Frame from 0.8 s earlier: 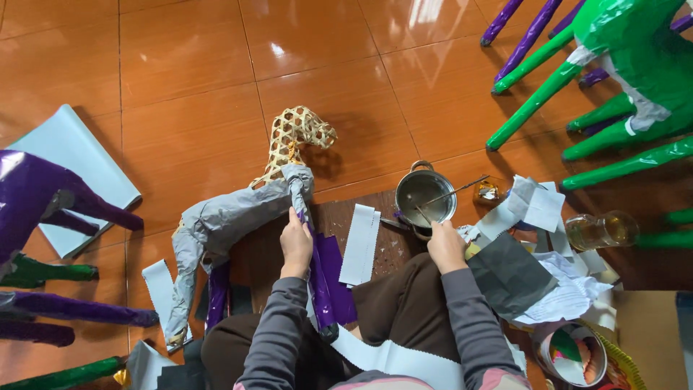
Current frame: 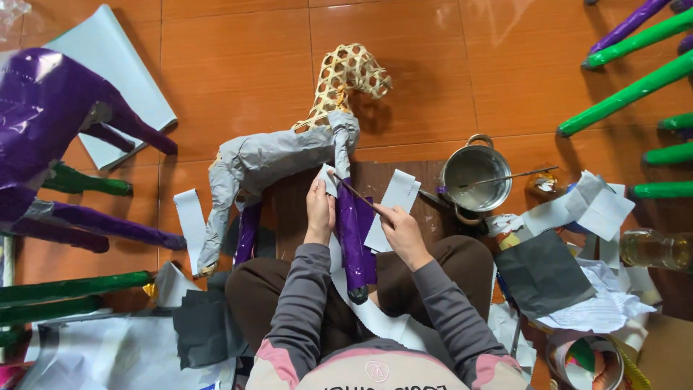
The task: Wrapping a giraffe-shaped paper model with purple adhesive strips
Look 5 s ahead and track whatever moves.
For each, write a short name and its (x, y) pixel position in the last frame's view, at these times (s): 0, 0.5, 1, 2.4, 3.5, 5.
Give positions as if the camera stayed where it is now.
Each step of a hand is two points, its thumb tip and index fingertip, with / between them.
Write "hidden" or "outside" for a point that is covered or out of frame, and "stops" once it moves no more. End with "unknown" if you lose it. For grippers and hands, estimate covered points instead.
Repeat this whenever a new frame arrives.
giraffe-shaped paper and bamboo model: (279, 155) (279, 155) (279, 155) (279, 153) (277, 153) (362, 144)
thin wooden glue stick: (360, 196) (355, 200) (347, 182) (475, 204) stops
left hand: (322, 177)/(326, 167) (319, 177)/(324, 170) (320, 182)/(324, 170) (339, 187)/(325, 175) (351, 206)/(334, 195) (326, 255)/(327, 244)
right hand: (384, 219)/(374, 206) (379, 224)/(368, 213) (376, 207)/(365, 198) (345, 166)/(350, 172) (347, 161)/(328, 173) (547, 287)/(545, 289)

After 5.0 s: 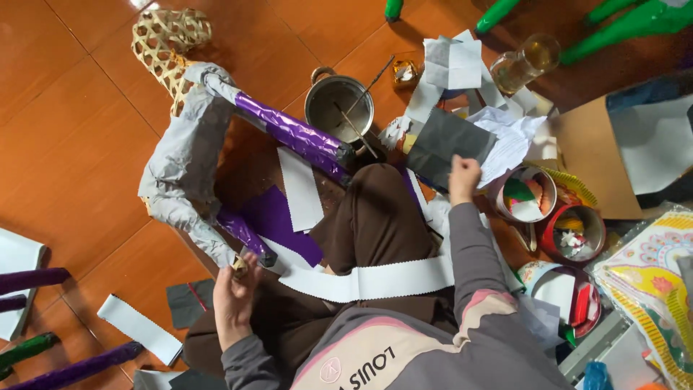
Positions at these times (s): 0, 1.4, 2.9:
giraffe-shaped paper and bamboo model: (193, 146) (163, 175) (174, 163)
black paper sheet: (446, 149) (275, 291) (216, 272)
left hand: (227, 267)/(230, 255) (271, 285)/(287, 281) (225, 269)/(222, 260)
right hand: (454, 158)/(454, 160) (274, 271)/(273, 249) (211, 258)/(220, 244)

